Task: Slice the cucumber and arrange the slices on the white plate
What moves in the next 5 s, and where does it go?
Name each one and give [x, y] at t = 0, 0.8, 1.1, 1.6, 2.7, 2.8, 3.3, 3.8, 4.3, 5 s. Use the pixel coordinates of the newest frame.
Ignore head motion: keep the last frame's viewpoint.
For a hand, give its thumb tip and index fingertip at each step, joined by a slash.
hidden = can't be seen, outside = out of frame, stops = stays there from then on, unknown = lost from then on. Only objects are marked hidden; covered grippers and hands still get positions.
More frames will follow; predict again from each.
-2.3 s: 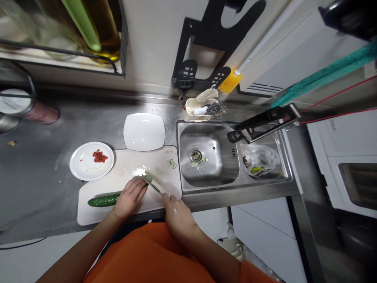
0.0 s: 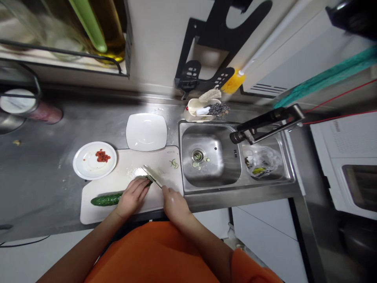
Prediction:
kitchen knife: [157, 181] [159, 190] [159, 190] [157, 186] [157, 182] [158, 183] [159, 190] [158, 189] [155, 185] [159, 180]
right hand: [169, 196]/[163, 191] [174, 204]/[167, 204] [175, 204]/[168, 204] [172, 200]/[165, 200] [170, 196]/[164, 193] [171, 198]/[165, 195] [173, 204]/[167, 204] [173, 203]/[166, 202] [168, 198]/[162, 197] [170, 194]/[165, 191]

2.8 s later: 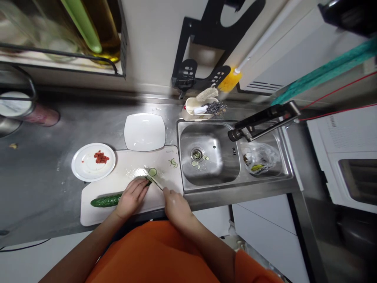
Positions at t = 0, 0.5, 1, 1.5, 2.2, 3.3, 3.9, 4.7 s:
right hand: [171, 197]/[165, 195] [173, 204]/[167, 203] [173, 202]/[166, 202] [168, 197]/[162, 196] [170, 194]/[165, 190] [173, 204]/[166, 204] [167, 197]/[161, 197] [171, 193]/[167, 190]

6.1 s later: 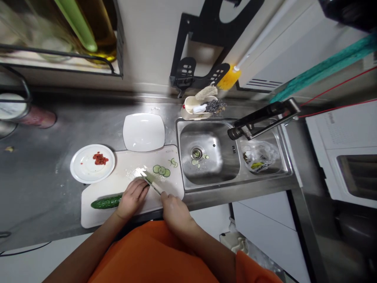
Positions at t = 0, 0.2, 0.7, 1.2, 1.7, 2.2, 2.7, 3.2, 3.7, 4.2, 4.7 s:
right hand: [170, 200]/[164, 200] [167, 197]/[162, 197] [164, 195]/[159, 192] [172, 203]/[165, 202] [171, 204]/[165, 204] [169, 201]/[164, 202] [164, 195]/[159, 193] [169, 194]/[165, 191] [170, 204]/[164, 202] [170, 204]/[164, 203] [169, 201]/[163, 202]

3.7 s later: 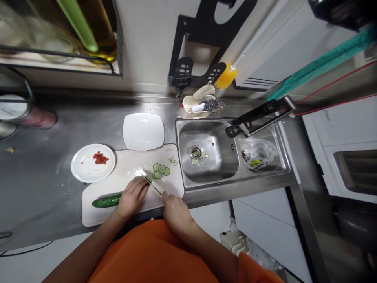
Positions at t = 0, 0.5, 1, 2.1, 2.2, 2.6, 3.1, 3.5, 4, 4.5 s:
kitchen knife: [157, 188] [157, 188] [156, 185] [151, 177] [151, 177] [152, 178] [161, 182] [166, 183] [177, 194] [176, 203]
long green cucumber: [120, 198] [120, 198] [120, 197] [121, 198] [121, 198] [81, 211] [70, 209] [74, 206] stops
left hand: [147, 187]/[148, 182] [147, 187]/[148, 182] [147, 187]/[148, 182] [143, 190]/[147, 180] [140, 192]/[146, 181] [109, 200]/[114, 186] [96, 201]/[99, 187] [152, 189]/[153, 182] [161, 174]/[161, 170] [157, 174]/[156, 174]
right hand: [171, 201]/[164, 200] [170, 201]/[165, 201] [169, 199]/[163, 199] [163, 192]/[158, 188] [164, 192]/[159, 188] [164, 189]/[162, 188] [167, 191]/[166, 181] [169, 190]/[168, 181] [179, 199]/[176, 194] [182, 212]/[177, 205]

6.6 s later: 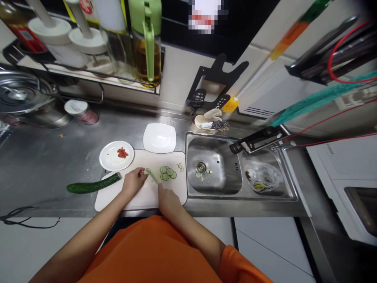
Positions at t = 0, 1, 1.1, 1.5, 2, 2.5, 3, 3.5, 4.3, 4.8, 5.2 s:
kitchen knife: [156, 181] [164, 191] [164, 191] [164, 191] [165, 191] [165, 190] [165, 188] [159, 185] [158, 185] [164, 191] [165, 192]
round cucumber slice: [147, 171] [139, 169] [138, 169] [137, 169] [135, 168] [135, 168] [135, 168] [135, 168] [135, 168] [135, 168] hidden
round cucumber slice: hidden hidden hidden hidden hidden [151, 172] [150, 174] [150, 173] [149, 173] [150, 174] [138, 170]
left hand: [146, 174]/[145, 171] [136, 169]/[136, 169] [134, 169]/[133, 169] [143, 168]/[144, 165] [161, 170]/[162, 168] [150, 168]/[153, 168] [148, 174]/[150, 169] [148, 176]/[148, 173] [148, 176]/[148, 173] [148, 176]/[146, 177] [135, 171]/[135, 172]
right hand: [164, 195]/[160, 189] [177, 205]/[170, 199] [177, 205]/[170, 199] [177, 204]/[170, 198] [177, 202]/[171, 198] [178, 204]/[172, 197] [177, 203]/[171, 195] [169, 197]/[164, 190] [167, 198]/[162, 192] [176, 206]/[170, 199] [176, 207]/[171, 199]

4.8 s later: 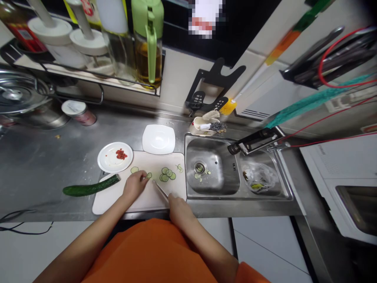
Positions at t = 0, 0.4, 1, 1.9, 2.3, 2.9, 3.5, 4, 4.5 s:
round cucumber slice: [149, 175] [137, 171] [136, 169] stops
round cucumber slice: hidden hidden hidden hidden [154, 171] [150, 175] [151, 175] [151, 176] [147, 175]
left hand: [147, 177]/[146, 178] [134, 173]/[134, 174] [134, 171]/[135, 172] [167, 173]/[168, 172] [152, 171]/[153, 171] [147, 178]/[147, 175] [148, 178]/[146, 176] [148, 178]/[146, 176] [142, 175]/[143, 175]
right hand: [176, 207]/[170, 200] [176, 208]/[171, 200] [176, 207]/[171, 201] [177, 206]/[171, 202] [178, 207]/[172, 200] [171, 200]/[166, 193] [169, 199]/[164, 193] [171, 202]/[166, 197] [177, 206]/[170, 200]

